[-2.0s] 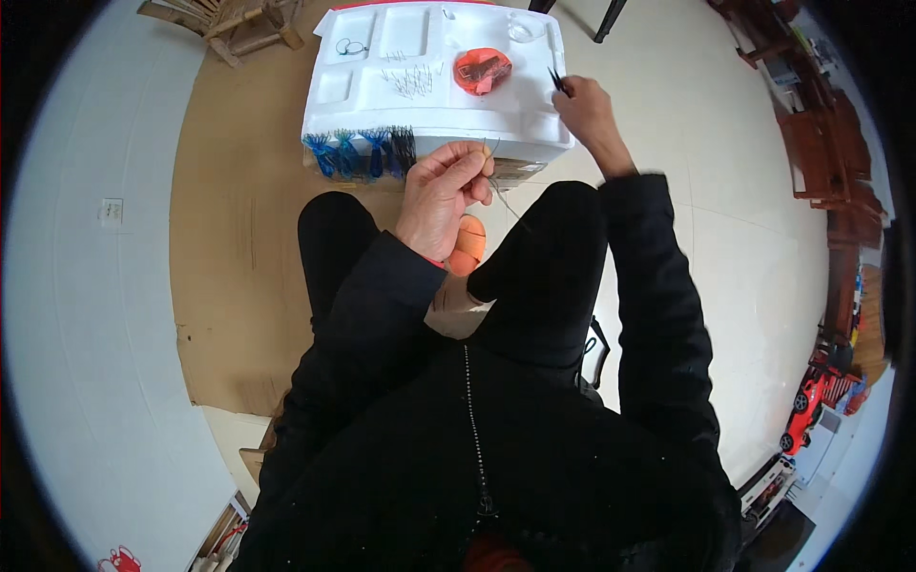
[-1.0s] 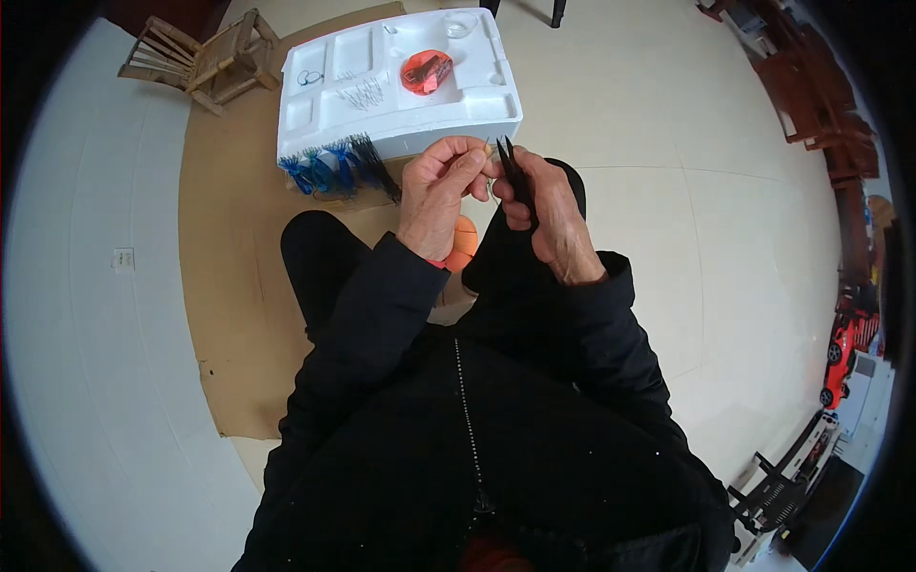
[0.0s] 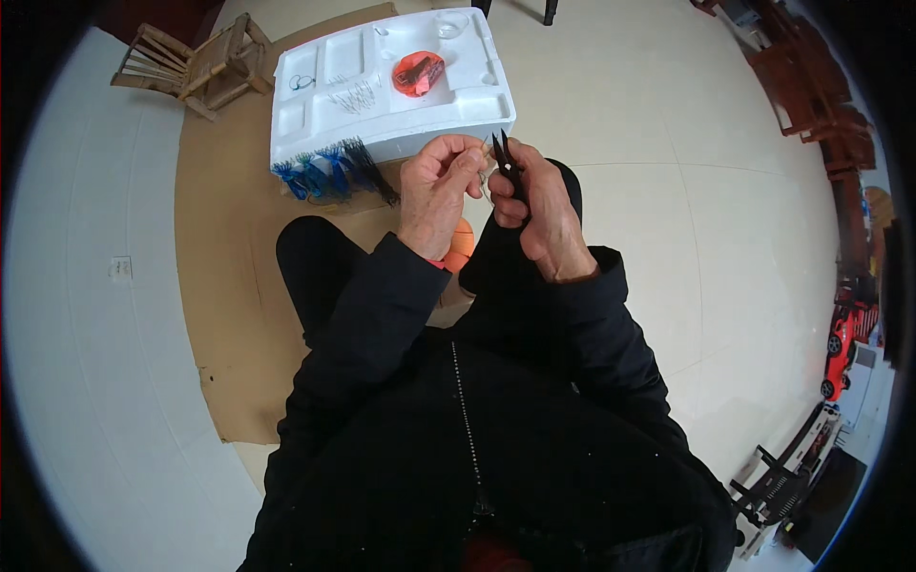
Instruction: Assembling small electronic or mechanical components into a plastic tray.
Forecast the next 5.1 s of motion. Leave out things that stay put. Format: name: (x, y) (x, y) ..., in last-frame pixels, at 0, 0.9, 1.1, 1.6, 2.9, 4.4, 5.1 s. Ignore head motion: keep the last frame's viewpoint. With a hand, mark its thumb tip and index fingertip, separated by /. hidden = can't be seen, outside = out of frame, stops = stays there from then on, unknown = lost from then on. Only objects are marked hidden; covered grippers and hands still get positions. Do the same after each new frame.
black thread snips: (510, 170) (499, 165) (502, 165) (501, 165) (489, 73) (465, 105) (465, 105)
thin dark cord with small metal hook: (482, 172) (481, 165) (484, 165) (483, 164) (453, 168) (439, 208) (437, 210)
left hand: (479, 151)/(484, 153) (478, 153)/(483, 154) (480, 154)/(485, 155) (479, 155)/(485, 155) (436, 148)/(447, 146) (421, 193)/(432, 186) (422, 208)/(436, 197)
right hand: (515, 142)/(495, 159) (510, 138)/(494, 160) (512, 140)/(495, 162) (509, 138)/(493, 163) (486, 80)/(496, 68) (446, 195)/(437, 186) (446, 194)/(444, 200)

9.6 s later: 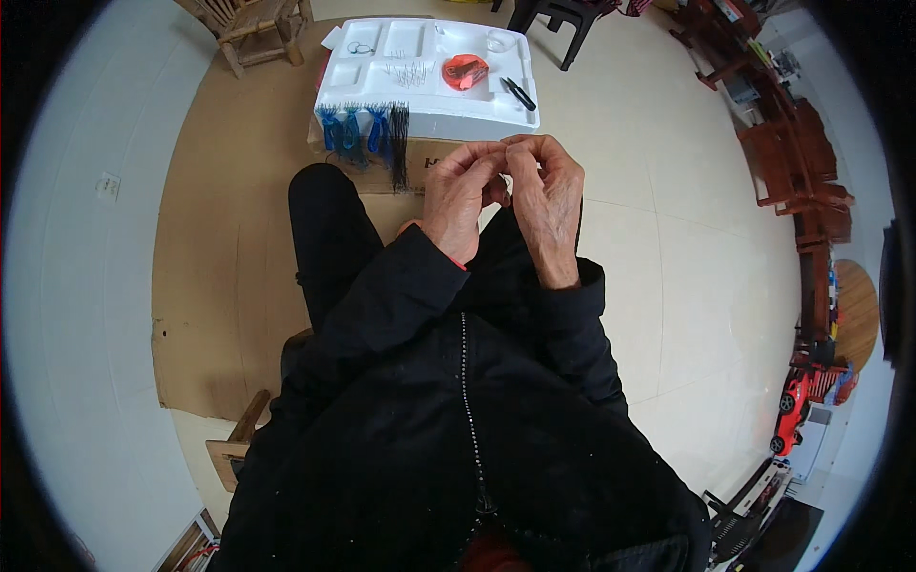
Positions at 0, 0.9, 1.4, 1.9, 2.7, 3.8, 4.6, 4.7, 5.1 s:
thin dark cord with small metal hook: (505, 152) (505, 150) (506, 150) (507, 151) (509, 152) (445, 162) (495, 204) (487, 193) (487, 166)
left hand: (497, 153)/(507, 151) (498, 151)/(508, 150) (498, 152)/(510, 150) (498, 155)/(510, 153) (503, 156)/(514, 152) (421, 137)/(430, 135) (482, 194)/(486, 196) (469, 177)/(474, 178) (462, 128)/(470, 130)
right hand: (519, 147)/(509, 155) (518, 146)/(505, 151) (521, 145)/(506, 148) (518, 151)/(504, 153) (519, 152)/(509, 155) (524, 206)/(534, 201) (518, 219)/(520, 220) (522, 225)/(525, 224) (540, 258)/(543, 254)

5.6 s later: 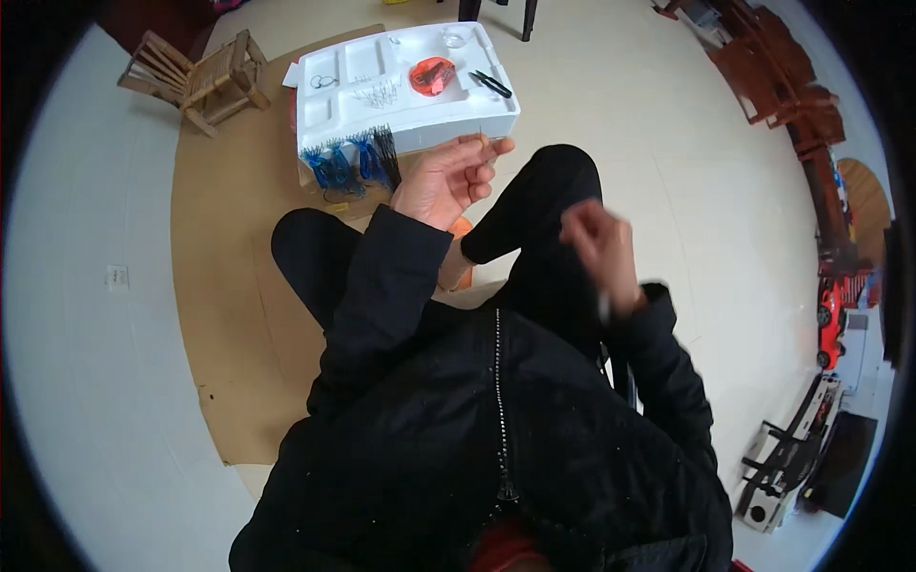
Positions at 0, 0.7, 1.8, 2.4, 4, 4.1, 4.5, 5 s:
thin dark cord with small metal hook: (491, 149) (525, 184) (508, 178) (522, 178) stops
left hand: (476, 145)/(489, 143) (488, 145)/(500, 142) (488, 175)/(500, 183) (501, 174)/(512, 179) unknown
right hand: (568, 216)/(570, 218) (563, 252)/(570, 250) (522, 174)/(510, 171) (542, 162)/(532, 171) (535, 179)/(529, 169) (537, 179)/(529, 170) (539, 176)/(530, 169) (540, 171)/(530, 167)

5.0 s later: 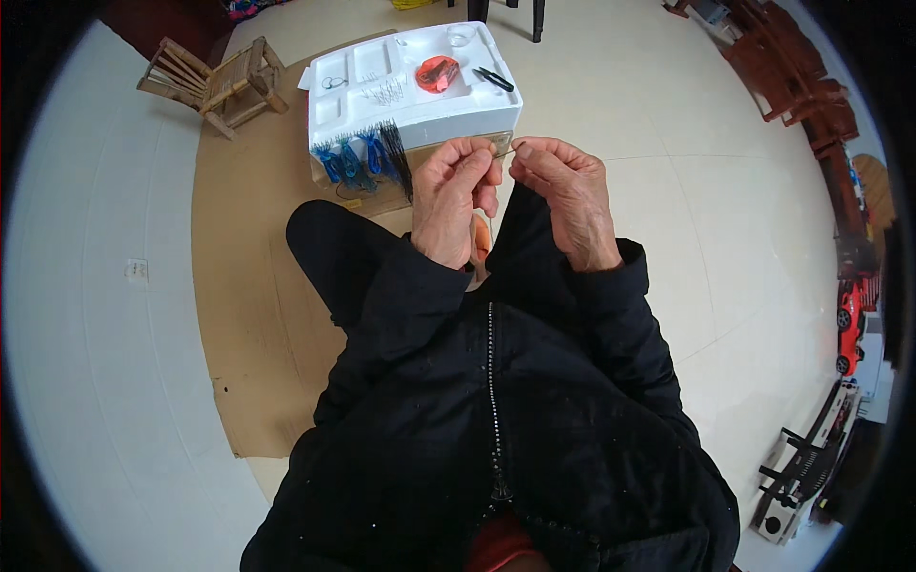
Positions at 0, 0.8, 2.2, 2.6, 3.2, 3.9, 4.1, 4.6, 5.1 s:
left hand: (484, 150)/(496, 155) (506, 160)/(516, 167) (482, 148)/(492, 155) (493, 155)/(502, 163) (498, 154)/(504, 162) (486, 152)/(496, 162) stops

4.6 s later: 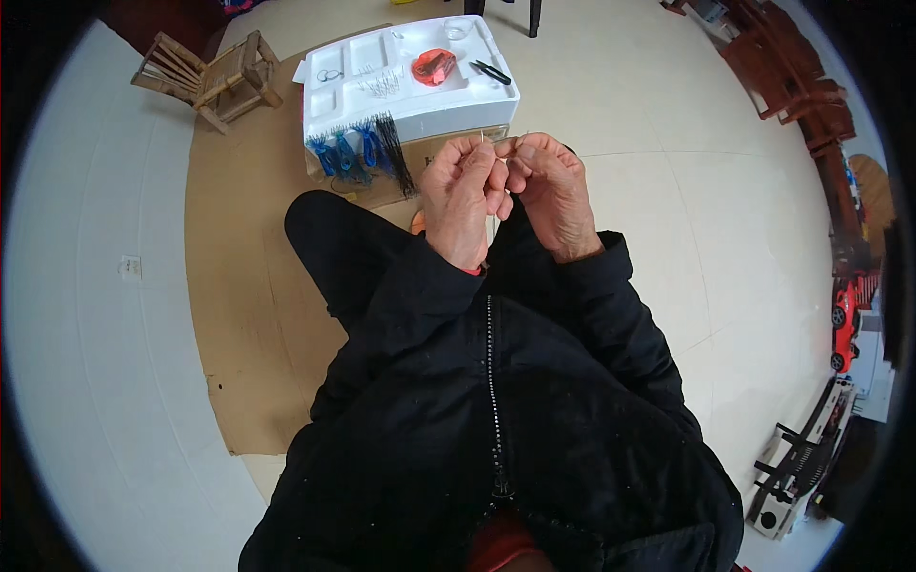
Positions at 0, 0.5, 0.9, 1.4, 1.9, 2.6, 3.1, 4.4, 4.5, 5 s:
left hand: (486, 144)/(495, 152) (490, 144)/(496, 151) (494, 146)/(500, 153) (494, 147)/(500, 154) (496, 145)/(500, 153) (500, 150)/(505, 155) (502, 150)/(506, 154) (511, 152)/(514, 154) stops
right hand: (530, 147)/(521, 153) (528, 144)/(518, 147) (536, 141)/(529, 149) (539, 139)/(529, 154) (557, 136)/(548, 143) (521, 148)/(511, 145) (518, 141)/(510, 142) (521, 145)/(513, 146) stops

